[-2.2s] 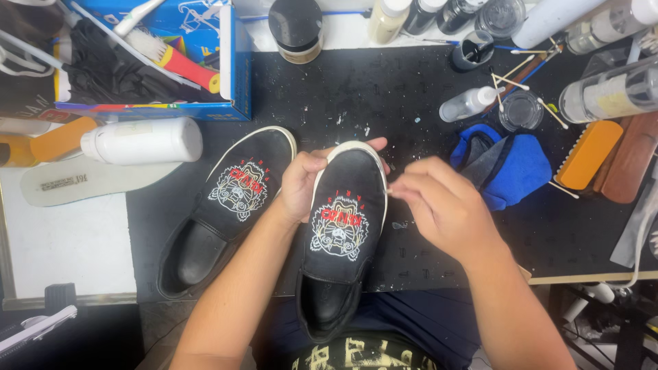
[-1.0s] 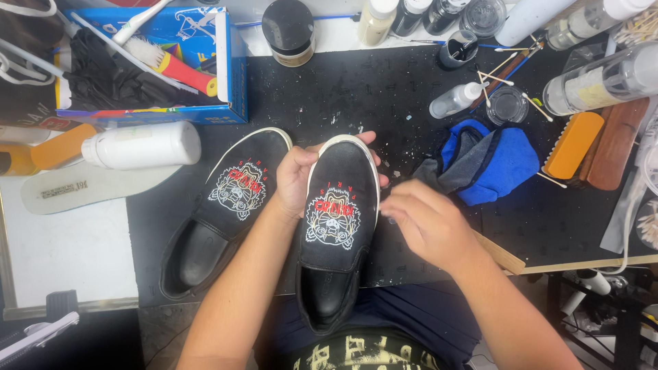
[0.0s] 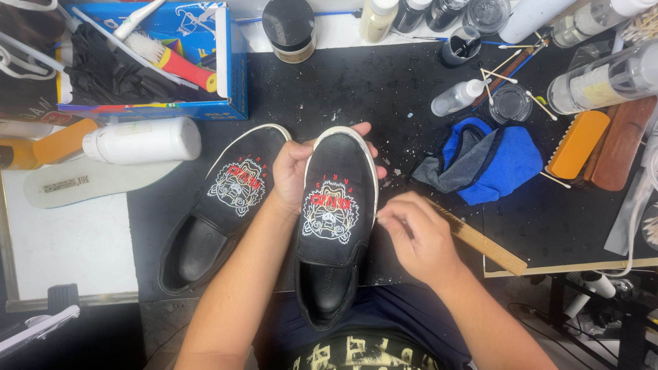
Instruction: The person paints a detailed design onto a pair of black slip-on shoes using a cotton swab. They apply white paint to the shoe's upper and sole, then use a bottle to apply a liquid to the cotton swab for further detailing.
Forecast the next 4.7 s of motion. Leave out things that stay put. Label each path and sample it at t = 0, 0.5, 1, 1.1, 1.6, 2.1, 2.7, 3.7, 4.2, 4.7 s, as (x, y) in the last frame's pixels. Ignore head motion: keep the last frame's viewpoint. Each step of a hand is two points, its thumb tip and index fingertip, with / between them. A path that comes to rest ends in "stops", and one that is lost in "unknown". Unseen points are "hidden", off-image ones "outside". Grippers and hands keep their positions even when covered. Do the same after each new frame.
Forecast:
black slip-on shoe with tiger embroidery: (332, 225) (329, 223) (332, 222) (337, 223) (336, 230) (339, 232) (345, 232) stops
cotton swab with dark tip: (376, 219) (371, 236) (376, 227) (385, 209) (385, 184) (387, 191) (389, 168) (383, 185) stops
left hand: (308, 146)/(369, 126) (301, 144)/(363, 122) (303, 143)/(367, 122) (312, 143)/(374, 124) (316, 149)/(379, 135) (320, 151)/(381, 138) (326, 151)/(383, 136) stops
right hand: (384, 218)/(385, 214) (380, 234)/(379, 230) (385, 223)/(384, 218) (397, 205)/(395, 201) (393, 177)/(393, 173) (395, 182)/(396, 177) (395, 169)/(395, 167) (393, 184)/(392, 178) (396, 186)/(393, 182) (391, 191)/(393, 183)

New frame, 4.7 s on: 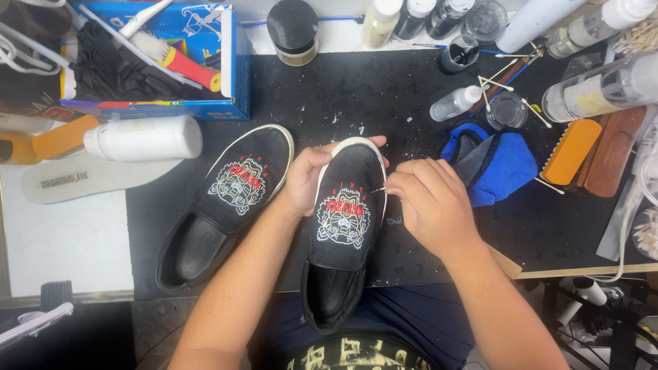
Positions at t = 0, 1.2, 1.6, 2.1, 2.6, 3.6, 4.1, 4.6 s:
black slip-on shoe with tiger embroidery: (343, 231) (333, 223) (345, 221) (332, 203) (322, 200) (332, 198) stops
cotton swab with dark tip: (382, 189) (408, 159) (417, 149) (420, 153) (405, 153) (532, 56) (481, 43) (508, 39)
left hand: (329, 152)/(382, 139) (303, 143)/(362, 122) (321, 151)/(345, 119) (328, 275)/(314, 232) (313, 202)/(334, 198) (324, 202)/(342, 191) (325, 201)/(339, 187) (341, 228)/(358, 209)
right hand: (391, 190)/(393, 182) (360, 179)/(387, 167) (383, 159)/(409, 161) (387, 155)/(408, 160) (369, 159)/(395, 161) (527, 59)/(530, 47) (475, 48)/(472, 44) (504, 39)/(505, 29)

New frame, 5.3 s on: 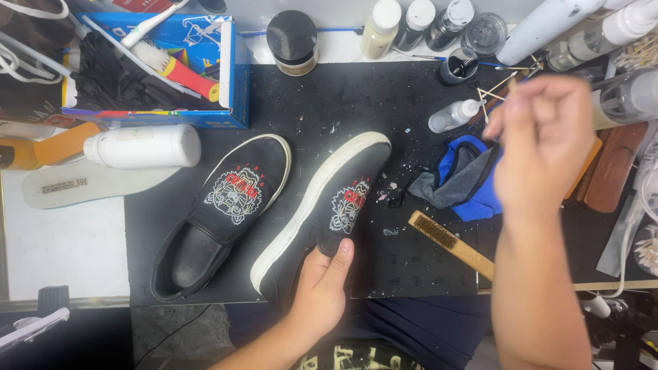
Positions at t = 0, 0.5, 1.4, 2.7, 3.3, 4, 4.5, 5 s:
black slip-on shoe with tiger embroidery: (325, 213) (330, 215) (336, 205) (347, 235) (348, 237) (366, 225) stops
cotton swab with dark tip: (512, 88) (414, 181) (405, 173) (432, 223) (434, 224) (455, 204) (453, 219) (453, 207)
left hand: (347, 242)/(362, 237) (324, 228)/(344, 211) (316, 205)/(339, 200) (333, 227)/(350, 231) (334, 225)/(351, 228) (357, 210)/(375, 217) stops
right hand: (517, 103)/(524, 102) (410, 181)/(415, 176) (408, 182)/(411, 182) (440, 227)/(442, 217) (440, 228)/(441, 223) (462, 205)/(464, 203) (457, 213)/(460, 211) (460, 207)/(461, 206)

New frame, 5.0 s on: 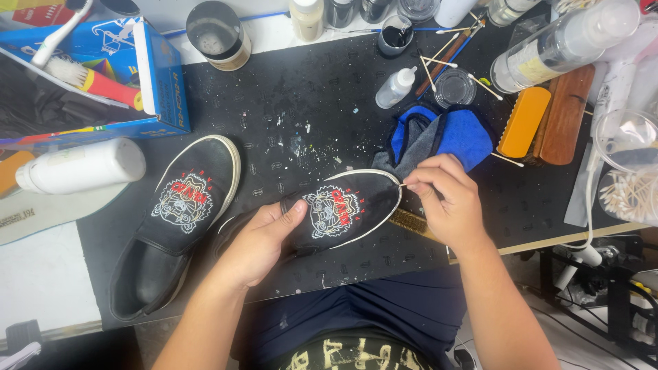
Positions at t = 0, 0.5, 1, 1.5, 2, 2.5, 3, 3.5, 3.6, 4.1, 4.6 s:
black slip-on shoe with tiger embroidery: (316, 215) (305, 211) (302, 214) (301, 220) (300, 213) (300, 202) (299, 201) (299, 200) (299, 199) (299, 201) (302, 207)
cotton swab with dark tip: (403, 185) (413, 165) (423, 26) (417, 36) (456, 101) (379, 164) (378, 163) (367, 171) (377, 163) stops
left hand: (300, 203)/(324, 206) (310, 222)/(331, 218) (315, 246)/(316, 256) (318, 247)/(334, 246) (311, 233)/(327, 234) (307, 225)/(330, 203) (296, 221)/(322, 204) (293, 219)/(321, 200) (294, 219)/(321, 202) (293, 222)/(322, 205) (314, 245)/(336, 220)
right hand: (410, 184)/(411, 182) (415, 165)/(418, 155) (418, 28)/(419, 9) (418, 38)/(419, 28) (469, 106)/(470, 108) (383, 174)/(388, 170) (382, 171)/(387, 166) (376, 175)/(380, 171) (382, 171)/(386, 166) (386, 170)/(389, 166) (384, 172)/(384, 168)

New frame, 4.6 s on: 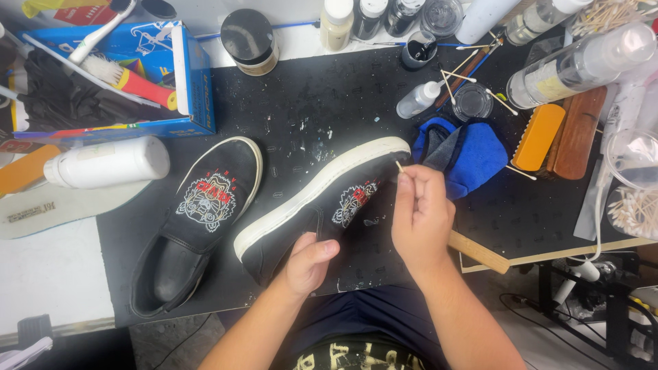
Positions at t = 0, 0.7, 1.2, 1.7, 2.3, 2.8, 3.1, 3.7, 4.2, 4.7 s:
cotton swab with dark tip: (400, 168) (422, 156) (408, 162) (410, 167) (390, 178) (374, 183) (374, 184) (394, 180) (384, 178) (388, 178)
left hand: (332, 245)/(353, 223) (333, 246)/(345, 245) (328, 245)/(345, 232) (328, 240)/(348, 213) (331, 244)/(353, 213) (336, 249)/(359, 221) (335, 247)/(356, 235) (330, 248)/(351, 235) (311, 227)/(340, 202) (305, 221)/(338, 198)
right hand: (405, 176)/(405, 173) (433, 158)/(430, 153) (412, 169)/(412, 163) (412, 174)/(415, 171) (392, 183)/(394, 174) (380, 191)/(380, 183) (380, 191)/(380, 184) (400, 184)/(398, 177) (391, 184)/(391, 179) (394, 185)/(395, 181)

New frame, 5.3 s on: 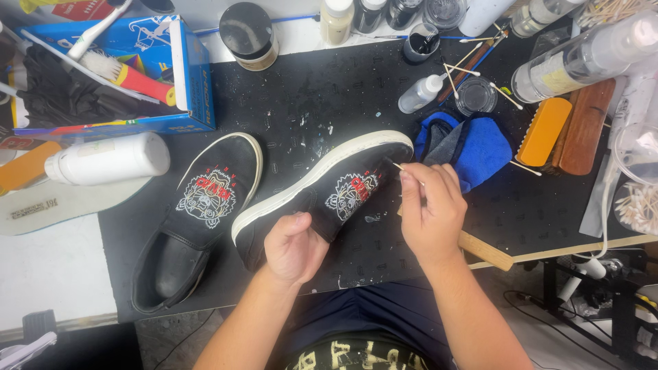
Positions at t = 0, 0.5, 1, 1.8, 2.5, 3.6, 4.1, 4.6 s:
cotton swab with dark tip: (399, 166) (391, 177) (397, 170) (400, 162) (396, 163) (398, 176) (392, 186) (387, 185)
left hand: (303, 214)/(335, 184) (302, 210)/(333, 175) (304, 204)/(336, 179) (307, 174)/(341, 165) (307, 175)/(340, 166) (308, 173)/(340, 166) (308, 172)/(340, 164) (289, 178)/(329, 167)
right hand: (405, 173)/(405, 168) (400, 179)/(398, 175) (406, 173)/(406, 168) (408, 168)/(409, 161) (406, 167)/(406, 159) (408, 180)/(407, 173) (401, 188)/(401, 183) (394, 194)/(394, 187)

